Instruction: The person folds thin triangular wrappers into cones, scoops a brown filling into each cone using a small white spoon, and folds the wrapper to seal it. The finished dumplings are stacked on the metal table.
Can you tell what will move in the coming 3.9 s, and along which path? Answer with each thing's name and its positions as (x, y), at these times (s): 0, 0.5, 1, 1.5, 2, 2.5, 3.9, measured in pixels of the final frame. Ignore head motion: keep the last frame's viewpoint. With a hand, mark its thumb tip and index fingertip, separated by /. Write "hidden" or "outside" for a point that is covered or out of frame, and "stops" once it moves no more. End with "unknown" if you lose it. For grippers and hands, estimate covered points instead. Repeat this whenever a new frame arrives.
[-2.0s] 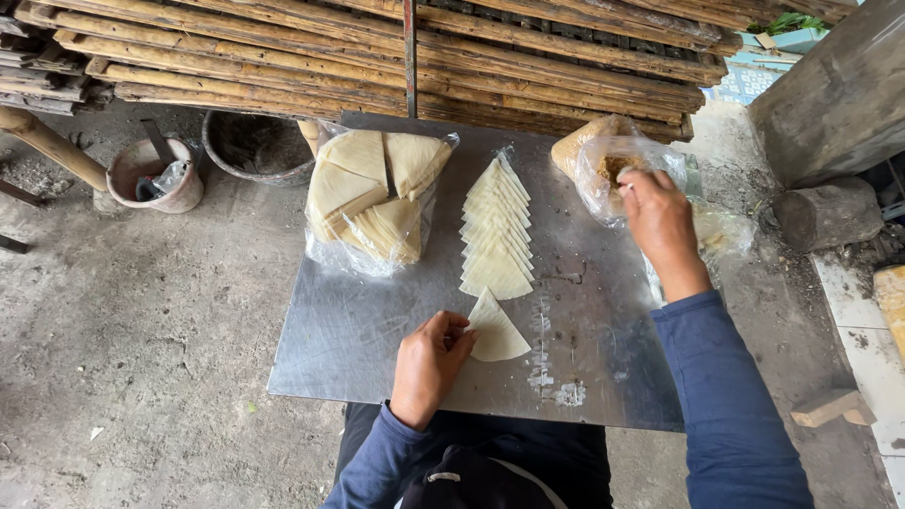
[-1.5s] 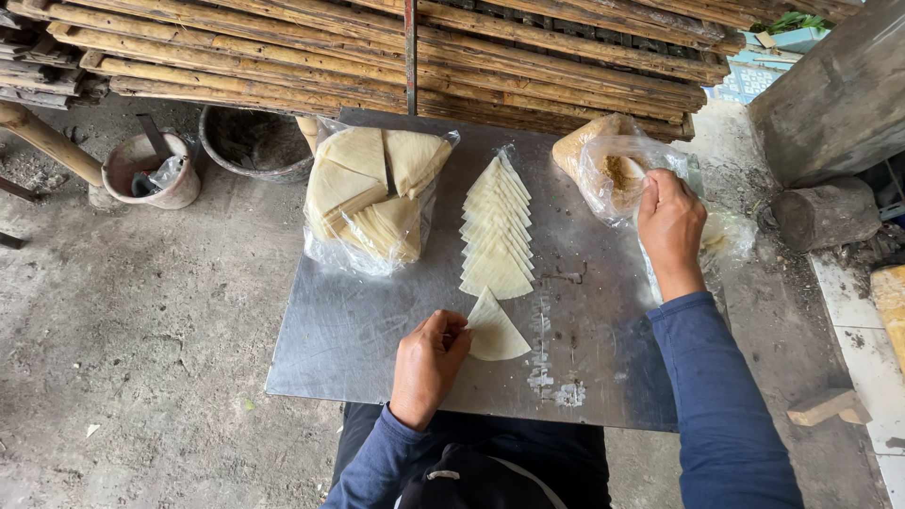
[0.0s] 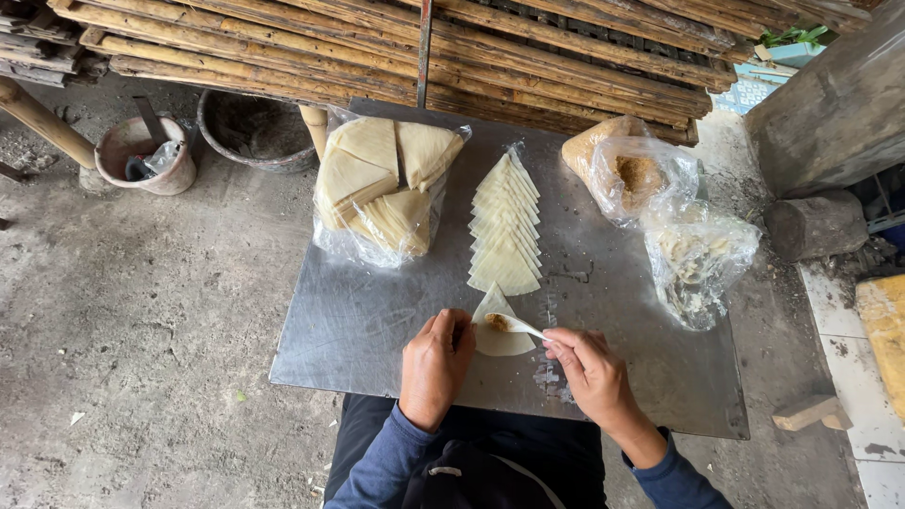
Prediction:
small white spoon: (525, 328) (521, 333) (509, 335) (618, 260) (641, 195) stops
left hand: (471, 327)/(463, 321) (469, 326)/(462, 320) (469, 324)/(463, 319) (467, 324)/(461, 318) (469, 328)/(466, 320) (479, 335)/(475, 325) (490, 339)/(489, 330)
right hand: (554, 344)/(551, 330) (556, 357)/(550, 343) (544, 356)/(535, 342) (655, 295)/(652, 287) (617, 263)/(618, 233) (531, 346)/(527, 332) (505, 350)/(505, 336)

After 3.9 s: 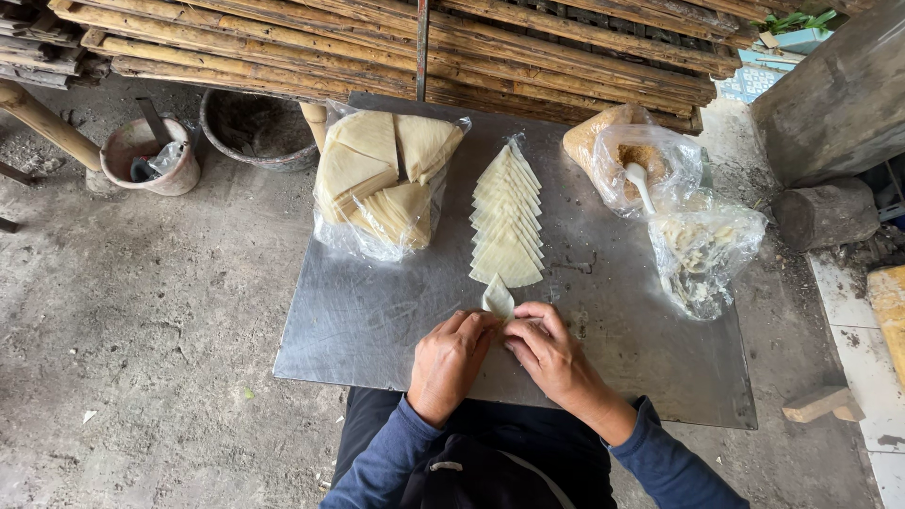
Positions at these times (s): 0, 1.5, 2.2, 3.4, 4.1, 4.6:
left hand: (492, 332)/(490, 323) (490, 331)/(494, 319) (489, 311)/(488, 301) (490, 308)/(486, 298) (494, 302)/(487, 293) (493, 297)/(487, 289)
right hand: (507, 343)/(507, 329) (515, 331)/(506, 319) (515, 318)/(506, 305) (506, 318)/(506, 308) (507, 307)/(507, 293) (512, 302)/(508, 290)

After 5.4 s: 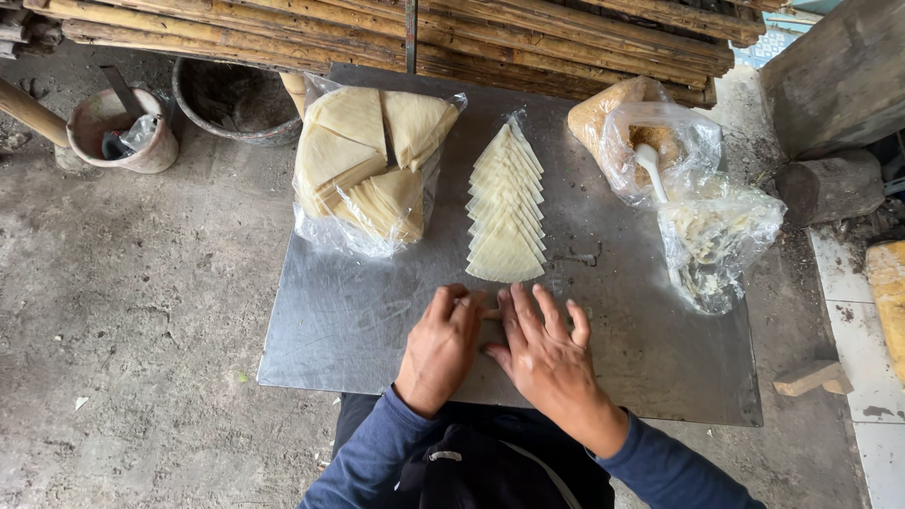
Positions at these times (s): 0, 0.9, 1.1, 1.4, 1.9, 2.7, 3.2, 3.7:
thin triangular pastry wrapper: (492, 314) (492, 296) (493, 298) (495, 463) hidden hidden hidden hidden
thin triangular pastry wrapper: (505, 257) (505, 257) (505, 257) (505, 257) (518, 255) (539, 228) (513, 305) (516, 325)
left hand: (476, 318)/(482, 295) (462, 301)/(460, 280) (464, 282)/(457, 262) (477, 272)/(460, 268) (494, 263)/(480, 262) (485, 245)/(477, 243) (478, 287)/(471, 278) (493, 332)/(479, 297)
right hand: (489, 345)/(504, 292) (494, 318)/(500, 274) (502, 308)/(503, 289) (509, 466)/(512, 453) (490, 444)/(486, 414) (548, 226)/(546, 221) (517, 332)/(511, 316) (547, 326)/(550, 300)

